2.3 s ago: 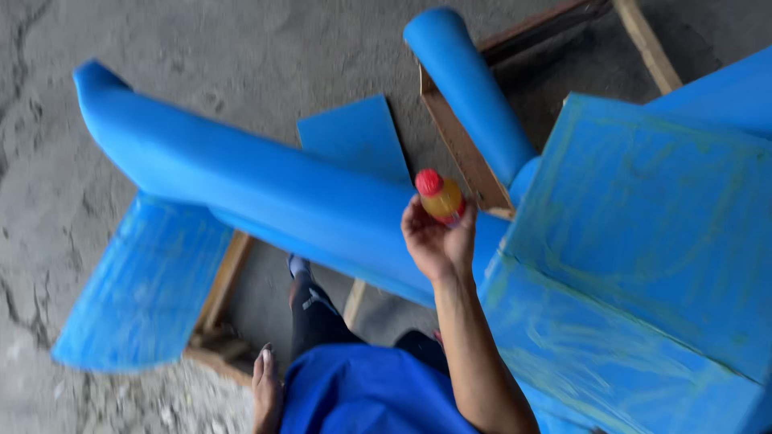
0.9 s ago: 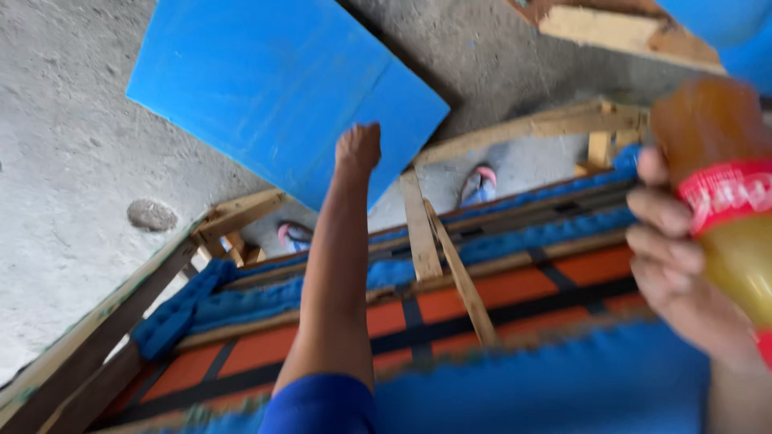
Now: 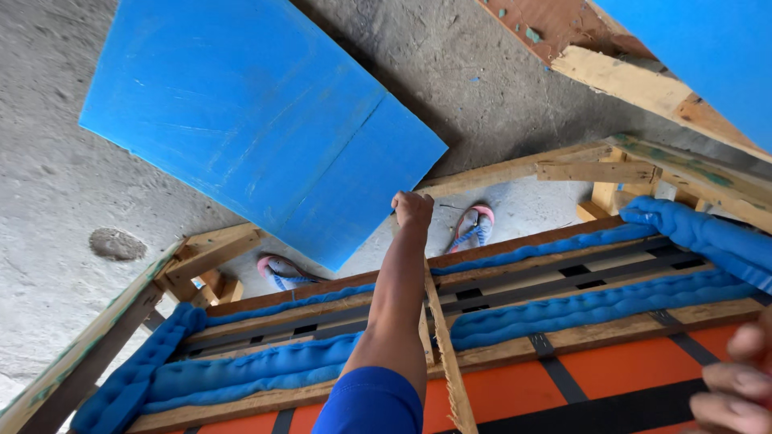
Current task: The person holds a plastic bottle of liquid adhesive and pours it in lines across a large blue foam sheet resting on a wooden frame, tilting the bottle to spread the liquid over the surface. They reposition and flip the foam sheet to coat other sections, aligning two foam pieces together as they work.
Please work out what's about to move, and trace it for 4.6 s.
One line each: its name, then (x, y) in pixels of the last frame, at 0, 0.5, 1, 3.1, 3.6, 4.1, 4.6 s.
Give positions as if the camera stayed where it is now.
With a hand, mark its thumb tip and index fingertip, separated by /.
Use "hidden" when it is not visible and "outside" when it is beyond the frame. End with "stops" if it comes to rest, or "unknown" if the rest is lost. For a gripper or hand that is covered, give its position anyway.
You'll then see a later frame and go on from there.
two-piece blue foam sheet: (253, 121) (253, 121) (244, 99) hidden outside outside outside
left hand: (420, 207)/(421, 199) (406, 185)/(404, 179) (414, 178)/(402, 172) unknown

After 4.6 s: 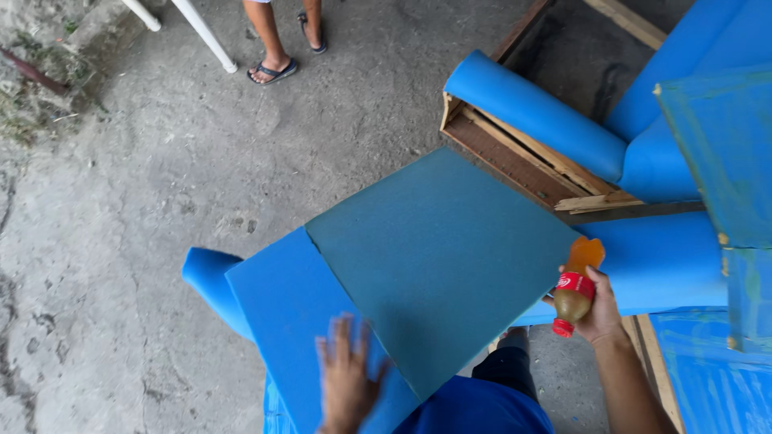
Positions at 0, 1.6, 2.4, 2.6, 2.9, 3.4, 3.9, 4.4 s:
Coca-Cola bottle of yellow adhesive: (577, 285) (719, 253) (760, 263) (731, 272) (735, 286) (739, 280) (743, 273) (747, 267)
two-piece blue foam sheet: (404, 289) (232, 134) (350, 258) (365, 262) (387, 292) (441, 242) (401, 280) (398, 263)
left hand: (385, 362)/(359, 320) (137, 94)/(131, 20) (282, 340)/(299, 302) (303, 356)/(321, 323) (324, 355)/(337, 324) (218, 346)/(258, 282) (334, 202)/(336, 168) (356, 203)/(350, 182)
right hand: (589, 265)/(564, 264) (742, 239)/(696, 223) outside/(752, 228) outside/(727, 238) (771, 275)/(717, 243) (714, 232)/(673, 206) (762, 236)/(714, 216) outside/(741, 250)

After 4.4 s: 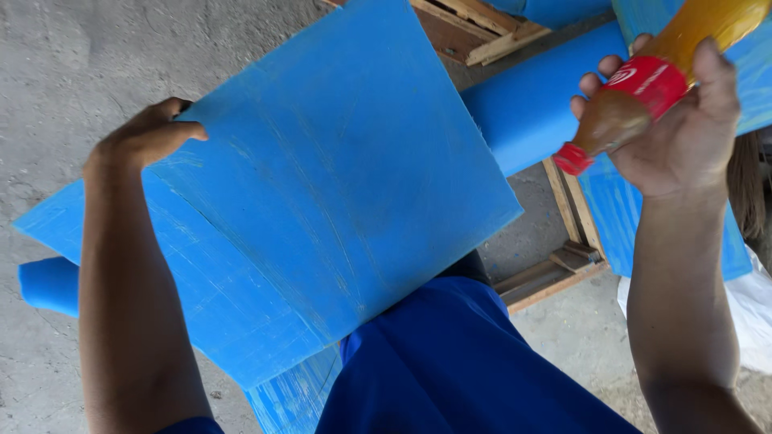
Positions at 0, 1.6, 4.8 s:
Coca-Cola bottle of yellow adhesive: (651, 87) (467, 33) (466, 142)
two-piece blue foam sheet: (296, 193) (313, 202) hidden
left hand: (204, 139)/(188, 110) (272, 123)/(233, 101) unknown
right hand: (710, 60)/(645, 68) outside/(474, 6) (496, 127)/(447, 127)

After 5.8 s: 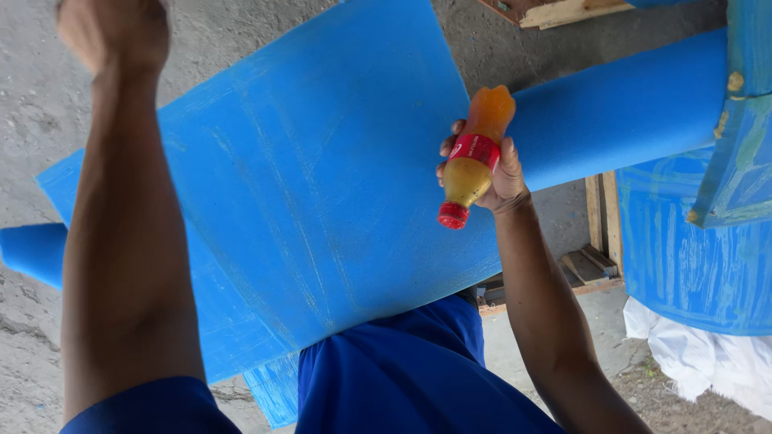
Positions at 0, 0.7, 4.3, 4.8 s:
Coca-Cola bottle of yellow adhesive: (476, 153) (523, 125) hidden (265, 187)
two-piece blue foam sheet: (296, 193) (296, 193) (379, 188) (382, 196)
right hand: (515, 140)/(458, 132) (565, 126)/(516, 114) unknown

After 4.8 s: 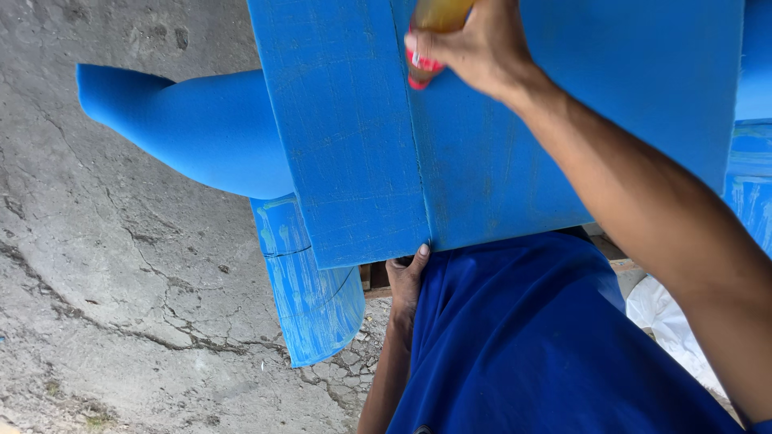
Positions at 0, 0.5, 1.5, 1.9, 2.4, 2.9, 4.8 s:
Coca-Cola bottle of yellow adhesive: (434, 34) (474, 198) (270, 264) (326, 266) (426, 208) (400, 244) (264, 135)
two-piece blue foam sheet: (501, 102) (496, 81) (493, 79) (497, 82) (499, 77) (490, 84) (479, 72)
left hand: (426, 249)/(422, 244) (408, 241)/(409, 230) (338, 271)/(337, 227) (343, 257)/(336, 223) (370, 254)/(372, 217) (358, 256)/(354, 224) (383, 256)/(384, 227)
right hand: (408, 45)/(427, 16) (455, 224)/(459, 188) (298, 290)/(255, 244) (358, 280)/(317, 252) (431, 257)/(404, 206) (407, 280)/(382, 244) (278, 176)/(249, 132)

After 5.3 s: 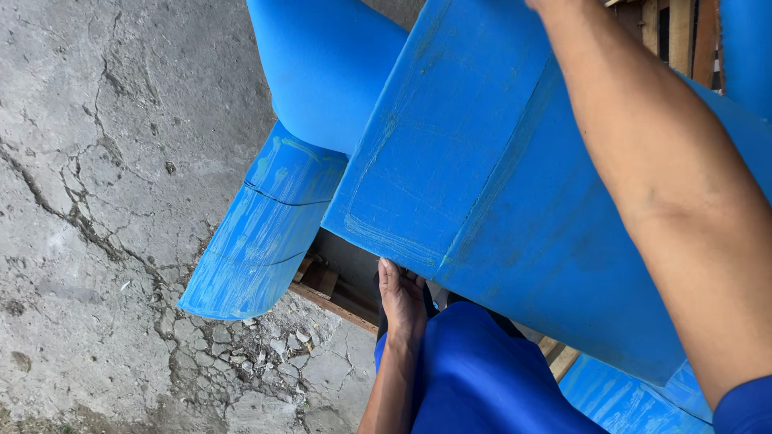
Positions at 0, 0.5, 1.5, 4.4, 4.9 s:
Coca-Cola bottle of yellow adhesive: hidden hidden (390, 226) hidden (507, 129)
two-piece blue foam sheet: (567, 175) (561, 176) (560, 196) (569, 173) (560, 181)
left hand: (383, 261)/(397, 245) (381, 260)/(397, 244) (375, 255)/(386, 235) (319, 235)/(333, 215) (321, 234)/(333, 214)

